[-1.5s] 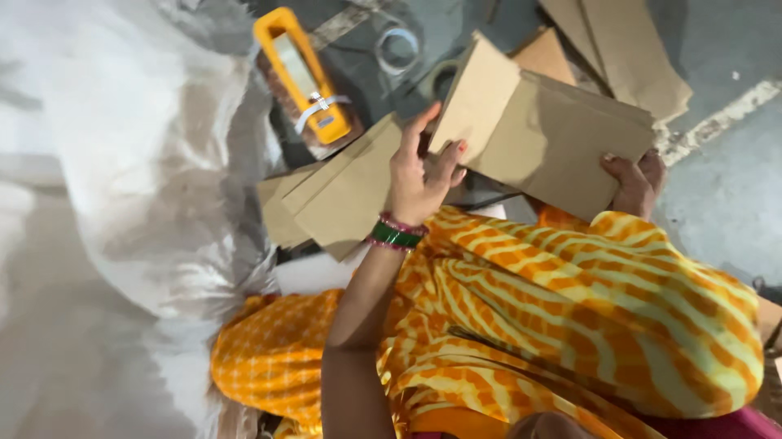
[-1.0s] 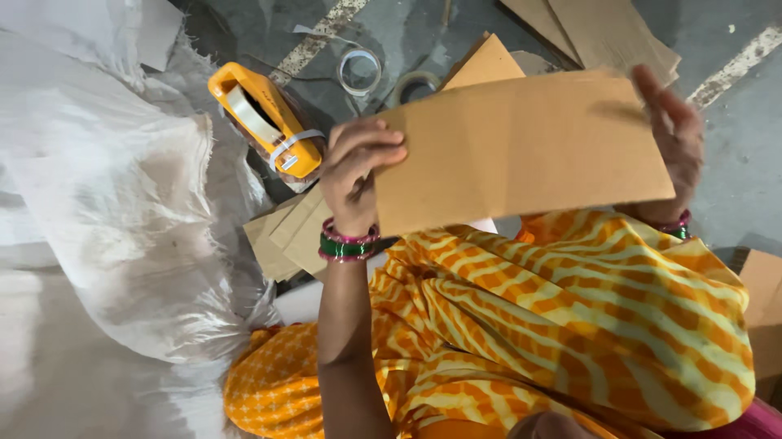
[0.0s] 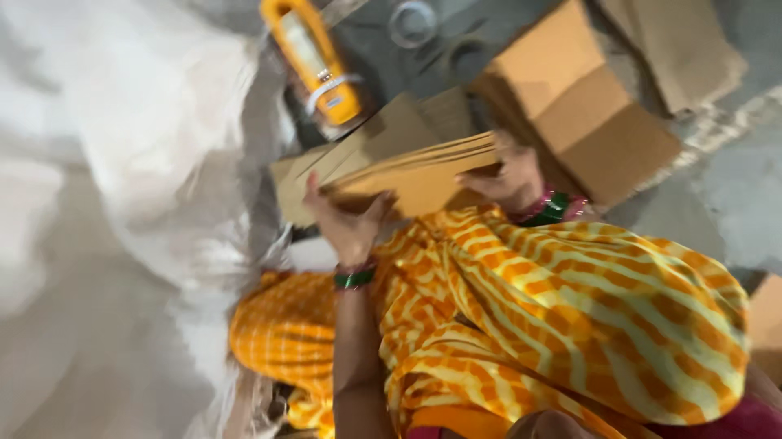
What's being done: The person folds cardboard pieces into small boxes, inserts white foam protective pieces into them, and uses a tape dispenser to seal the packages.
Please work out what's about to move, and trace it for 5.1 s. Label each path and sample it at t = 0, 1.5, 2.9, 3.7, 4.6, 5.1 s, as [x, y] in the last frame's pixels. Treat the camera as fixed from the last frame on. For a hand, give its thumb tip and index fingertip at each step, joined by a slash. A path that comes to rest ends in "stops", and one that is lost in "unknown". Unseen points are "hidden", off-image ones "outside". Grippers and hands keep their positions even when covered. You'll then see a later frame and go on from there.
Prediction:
bundle of creased cardboard sheets: [415, 180] [441, 153] [583, 87] stops
bundle of creased cardboard sheets: [367, 144] [367, 144] [379, 160] [364, 163] [385, 161] [374, 171]
left hand: [386, 193]/[316, 174] [453, 226]/[439, 218] [345, 217]/[320, 199] [343, 205]/[304, 188] [329, 197]/[318, 186] [325, 222]/[319, 225]
right hand: [457, 181]/[472, 152] [451, 159]/[471, 124] [546, 159]/[552, 133] [438, 167]/[440, 143] [448, 155]/[446, 133] [460, 140]/[450, 126]

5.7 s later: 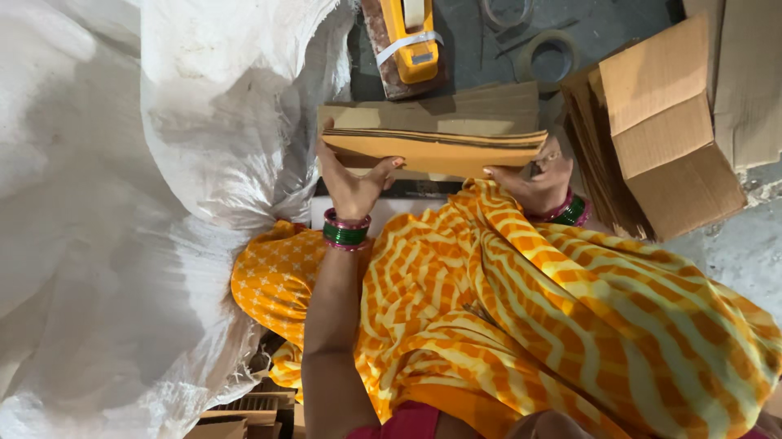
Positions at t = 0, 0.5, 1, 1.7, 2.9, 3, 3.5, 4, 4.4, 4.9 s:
bundle of creased cardboard sheets: [434, 149] [413, 165] [447, 162] [475, 133] [456, 163] [448, 169] [462, 152] [645, 141] [711, 161] [676, 141]
left hand: [399, 159]/[336, 117] [384, 152]/[337, 145] [422, 156]/[395, 142] [437, 192]/[410, 192] [489, 243]/[463, 229] [493, 245]/[463, 228] [477, 226]/[455, 206] [570, 115]/[559, 68] [693, 83]/[716, 36] [630, 92]/[629, 45]
right hand: [490, 169]/[506, 148] [459, 225]/[459, 212] [447, 244]/[453, 227] [505, 138]/[521, 119] [477, 163]/[501, 134] [478, 175]/[482, 162] [483, 194]/[488, 170] [697, 209]/[746, 198] [728, 245]/outside [714, 236]/[766, 230]

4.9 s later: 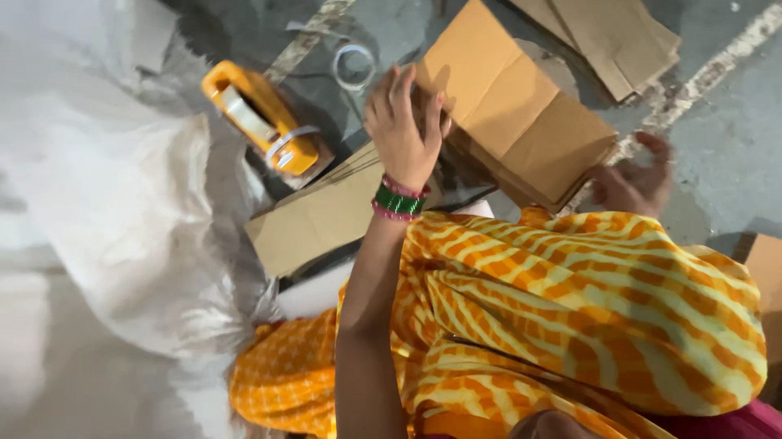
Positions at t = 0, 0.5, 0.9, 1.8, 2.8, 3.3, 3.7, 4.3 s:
bundle of creased cardboard sheets: [513, 112] [493, 94] stops
white U-shaped foam piece: hidden hidden hidden [195, 332] [176, 285] outside outside [266, 245]
large white woven sack: [128, 226] [128, 226] outside outside [87, 390] stops
left hand: [438, 104]/[409, 74] [352, 284]/[337, 259] [107, 408]/[78, 436] [184, 319]/[192, 318] [246, 304]/[230, 305] outside outside [333, 259]/[307, 260]
right hand: [599, 168]/[638, 141] [567, 118]/[577, 112] [486, 124]/[484, 90] [467, 186]/[459, 153] [424, 195]/[433, 157] [428, 195]/[437, 161] [428, 187]/[433, 153] [418, 191]/[419, 158]

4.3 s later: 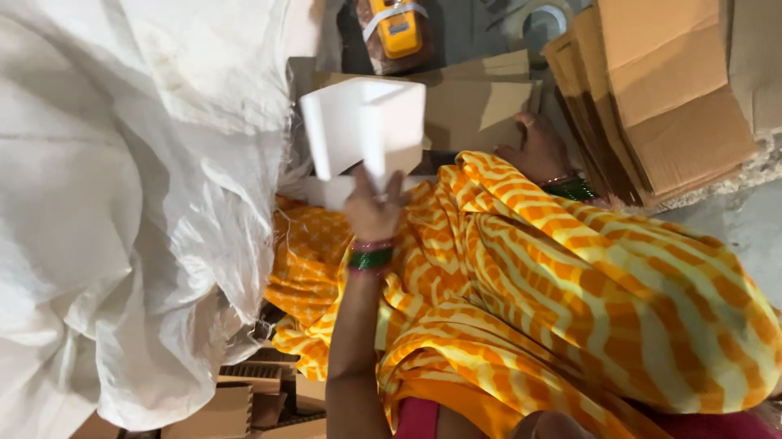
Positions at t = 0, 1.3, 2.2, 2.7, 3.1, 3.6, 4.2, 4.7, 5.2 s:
folded cardboard liner: hidden hidden [721, 76] [467, 125] [431, 114] [435, 103] [432, 101] [426, 100] [429, 106]
white U-shaped foam piece: [363, 128] [420, 102] [457, 67] [457, 67] [457, 67] [457, 67] [457, 67] [409, 85] [424, 99]
left hand: [395, 176]/[368, 164] [478, 157]/[439, 114] [451, 193]/[438, 175] [408, 156]/[387, 129] [389, 135]/[355, 105] [414, 138]/[402, 92] [429, 133]/[402, 91] [417, 134]/[387, 93] [416, 129]/[399, 93]
right hand: [498, 151]/[518, 119] [464, 119]/[491, 98] [642, 144]/[774, 45] [528, 196]/[526, 94] [503, 107]/[511, 73] [468, 105]/[476, 70] [465, 98]/[473, 86] [459, 100]/[462, 64] [458, 112]/[455, 58]

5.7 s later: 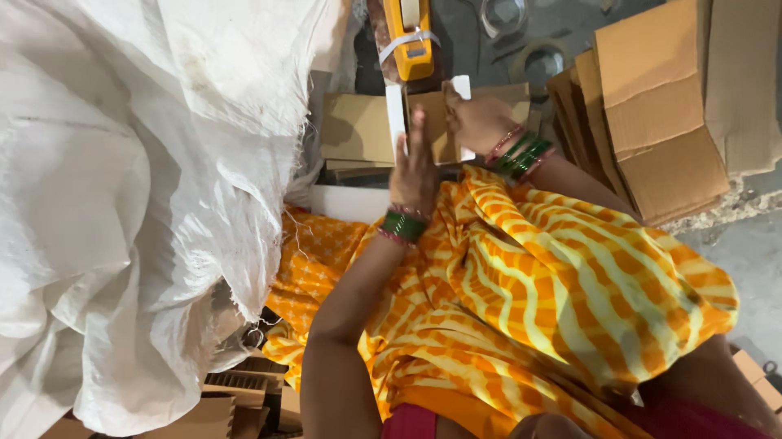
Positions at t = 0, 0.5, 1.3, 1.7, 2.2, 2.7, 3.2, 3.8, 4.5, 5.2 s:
folded cardboard liner: [428, 124] [423, 128] [424, 123] [424, 120] [427, 114] [402, 112] [397, 119] [406, 120] [404, 117] [418, 128]
white U-shaped foam piece: [429, 122] [423, 125] [428, 119] [424, 119] [427, 114] [402, 110] [398, 114] [407, 120] [406, 114] [417, 128]
cardboard wrapper sheet: [357, 127] [357, 127] [357, 127] [357, 127] [418, 119] [391, 114] [369, 122] [393, 120] [400, 117] [414, 130]
left hand: [426, 156]/[425, 118] [448, 172]/[432, 130] [438, 161]/[440, 114] [440, 152]/[437, 106] [436, 173]/[436, 144] [428, 178]/[430, 170] [348, 133]/[301, 132] [387, 139]/[358, 122] [387, 129]/[361, 112] [393, 109]/[392, 85]
right hand: [459, 123]/[454, 76] [443, 131]/[451, 107] [452, 122]/[450, 98] [494, 103]/[501, 92] [494, 126]/[520, 110] [480, 111]/[493, 88] [419, 118]/[453, 68] [432, 126]/[448, 78] [430, 155]/[442, 66] [422, 172]/[439, 119]

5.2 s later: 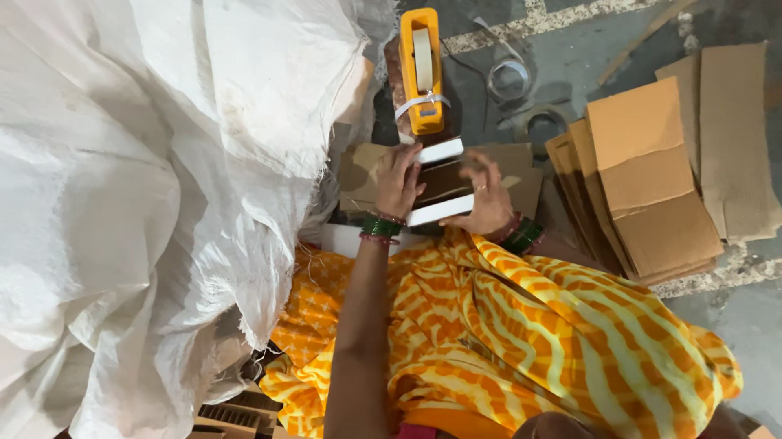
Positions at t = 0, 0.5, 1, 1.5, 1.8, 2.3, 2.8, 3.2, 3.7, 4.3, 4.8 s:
cardboard wrapper sheet: [440, 185] [434, 135] [436, 131] [436, 131] [436, 132] [433, 133] [434, 134] [433, 134] [434, 132] [434, 135] [425, 148]
left hand: [420, 164]/[421, 144] [447, 173]/[420, 137] [436, 168]/[417, 128] [431, 173]/[417, 132] [419, 164]/[413, 129] [417, 174]/[409, 134] [420, 168]/[416, 134] [419, 175]/[420, 134] [417, 174]/[421, 133] [414, 175]/[419, 135] [423, 186]/[419, 152]
right hand: [442, 222]/[461, 176] [443, 218]/[453, 140] [430, 208]/[468, 148] [451, 212]/[457, 190] [458, 216]/[454, 196] [449, 220]/[452, 192] [448, 196]/[462, 150] [477, 121]/[479, 110] [446, 110]/[448, 109] [450, 161]/[450, 162] [453, 120]/[452, 127]

